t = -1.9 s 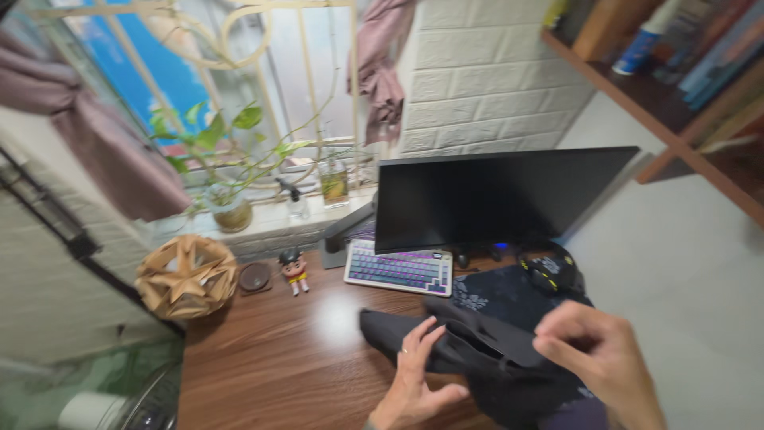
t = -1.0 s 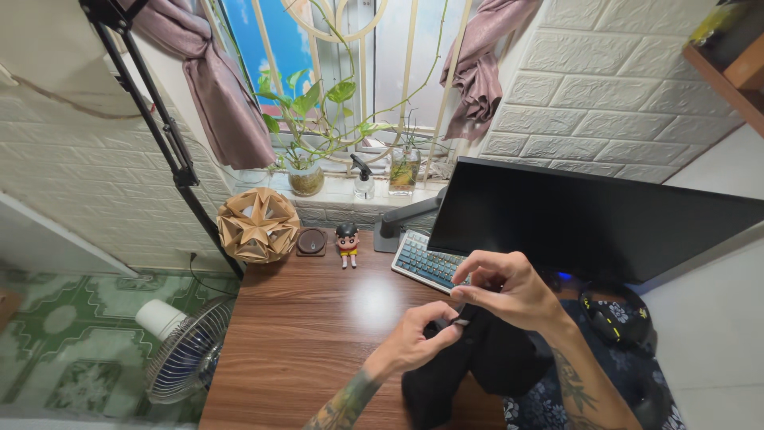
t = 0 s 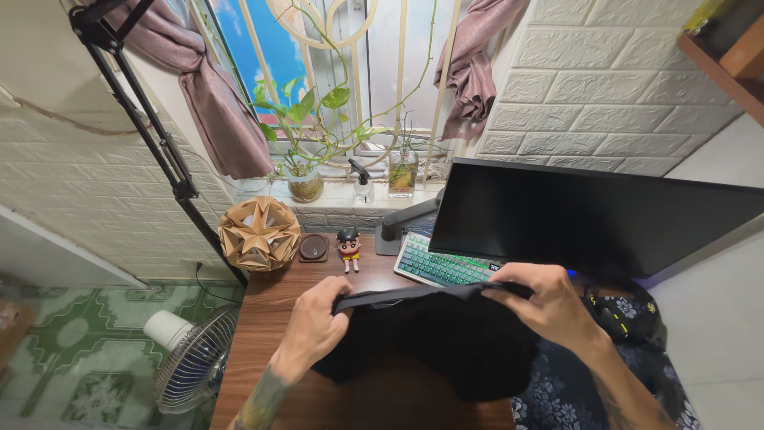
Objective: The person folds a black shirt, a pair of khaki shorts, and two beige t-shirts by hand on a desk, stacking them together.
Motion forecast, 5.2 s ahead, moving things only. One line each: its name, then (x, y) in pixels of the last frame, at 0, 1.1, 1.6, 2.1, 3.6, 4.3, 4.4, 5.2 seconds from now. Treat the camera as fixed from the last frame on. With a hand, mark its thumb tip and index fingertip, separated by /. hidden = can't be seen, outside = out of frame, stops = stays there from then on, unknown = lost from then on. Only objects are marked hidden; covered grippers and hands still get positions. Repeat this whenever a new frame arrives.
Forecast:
black short-sleeved shirt: (430, 338) (424, 362) (436, 361) (413, 381) (392, 363) (393, 367) (394, 367) (395, 357)
left hand: (333, 309)/(350, 298) (343, 345)/(334, 339) (289, 325)/(284, 317) (266, 377)/(255, 384) (331, 361)/(329, 351) (306, 366)/(300, 383) (293, 364)/(280, 372) (245, 344)/(244, 338)
right hand: (486, 296)/(487, 286) (544, 340)/(588, 346) (585, 353)/(619, 356) (561, 346)/(587, 346) (450, 357)/(460, 360) (498, 360)/(496, 382) (512, 357)/(517, 366) (548, 338)/(547, 329)

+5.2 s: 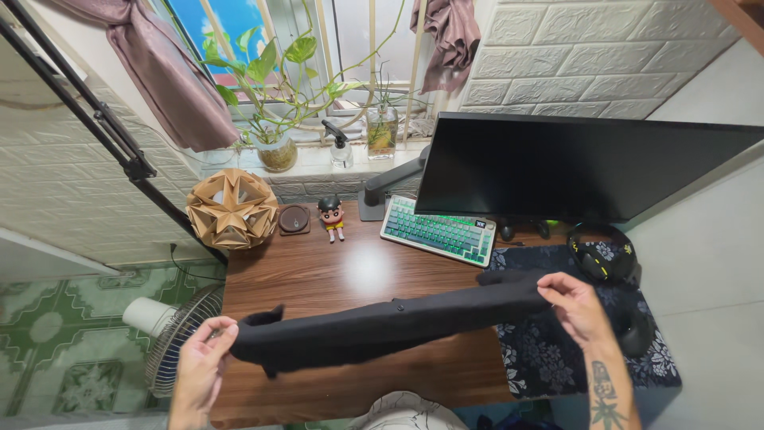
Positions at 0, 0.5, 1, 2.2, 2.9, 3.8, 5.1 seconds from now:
black short-sleeved shirt: (392, 327) (387, 280) (391, 304) (384, 341) (383, 342) (387, 345) (373, 346)
left hand: (235, 330)/(233, 324) (242, 263)/(241, 255) (281, 355)/(275, 369) (256, 367)/(252, 371) (423, 382)/(421, 371) (452, 415)/(449, 398) (407, 377)/(407, 365)
right hand: (540, 293)/(539, 285) (527, 233)/(529, 225) (505, 323)/(506, 317) (512, 318)/(517, 320) (522, 321)/(540, 318) (521, 346)/(533, 348) (437, 335)/(420, 333)

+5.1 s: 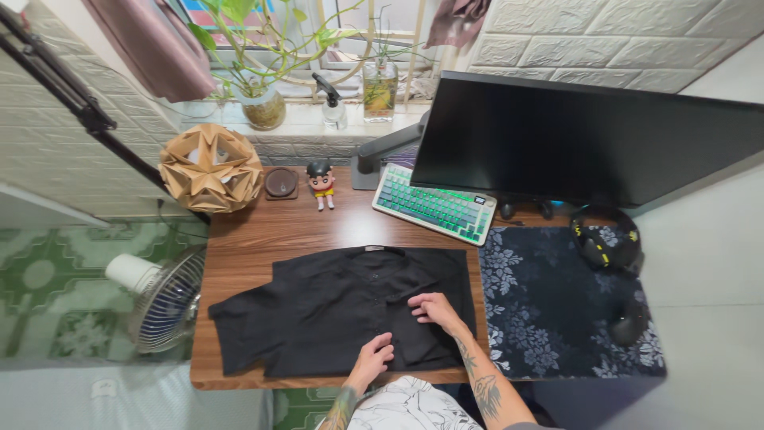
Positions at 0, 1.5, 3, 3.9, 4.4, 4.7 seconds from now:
left hand: (391, 345)/(391, 333) (334, 367)/(327, 352) (389, 339)/(390, 329) (370, 361)/(363, 362) (294, 352)/(259, 347) (329, 344)/(331, 333)
right hand: (425, 306)/(408, 303) (363, 306)/(361, 301) (436, 301)/(449, 277) (369, 298)/(374, 289) (349, 300)/(355, 299) (312, 303)/(326, 289)

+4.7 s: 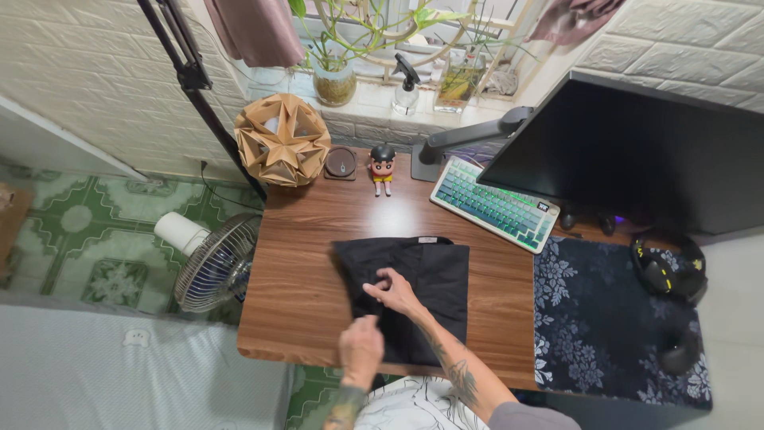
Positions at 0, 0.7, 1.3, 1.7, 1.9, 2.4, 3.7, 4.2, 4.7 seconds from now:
black short-sleeved shirt: (409, 299) (444, 286) (457, 296) (457, 318) (447, 316) (451, 310) (458, 297) (460, 299) (465, 297)
left hand: (374, 329)/(377, 319) (404, 331)/(406, 320) (415, 304)/(424, 293) (391, 290)/(404, 299) (382, 279)/(385, 283) (388, 286)/(386, 269) (384, 288)/(381, 291) (385, 290)/(381, 293) (409, 312)/(411, 290)
right hand: (364, 286)/(375, 274) (430, 304)/(428, 304) (422, 350)/(419, 348) (435, 319)/(427, 310) (434, 293)/(429, 288) (471, 294)/(472, 287) (480, 294)/(482, 309) (472, 314)/(468, 307) (447, 316)/(459, 291)

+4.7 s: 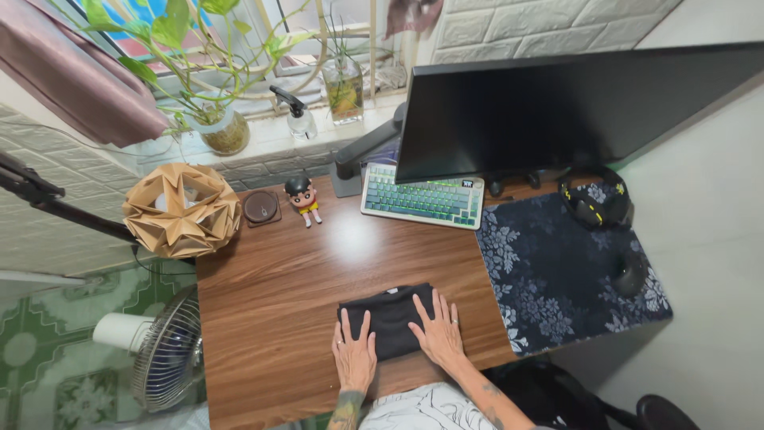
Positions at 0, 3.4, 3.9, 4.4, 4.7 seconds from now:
black short-sleeved shirt: (390, 320) (224, 340) stops
khaki shorts: hidden hidden hidden (578, 365) (465, 308)
left hand: (372, 332)/(367, 310) (400, 333)/(401, 334) (429, 325)/(430, 327) (533, 372)/(526, 317) (411, 328)/(403, 291)

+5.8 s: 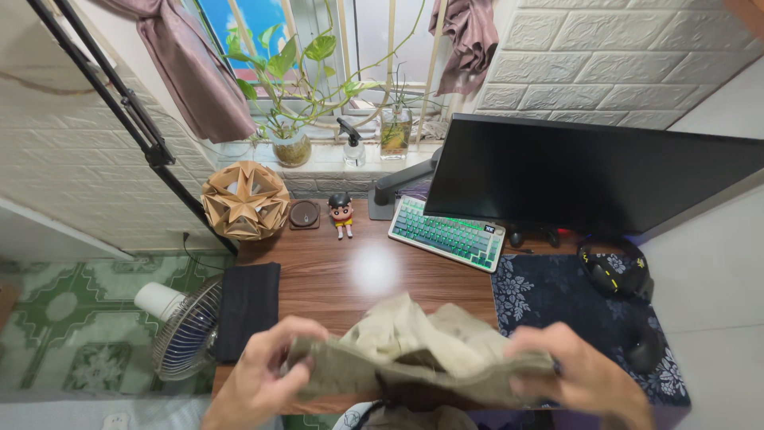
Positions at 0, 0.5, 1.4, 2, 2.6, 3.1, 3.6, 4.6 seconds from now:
khaki shorts: (418, 356) (396, 344) (386, 349) (404, 341) (409, 343) (408, 329) (469, 337) (409, 328)
left hand: (311, 362)/(325, 341) (339, 275)/(334, 250) (377, 264)/(373, 261) (404, 308)/(399, 282) (401, 324)/(392, 307) (380, 319)/(379, 304) (399, 358)/(409, 348) (299, 299)/(287, 305)
right hand: (515, 382)/(511, 369) (459, 262)/(463, 236) (395, 272)/(405, 270) (409, 297)/(403, 275) (411, 307)/(419, 280) (419, 317)/(429, 292) (459, 328)/(479, 308) (531, 301)/(529, 298)

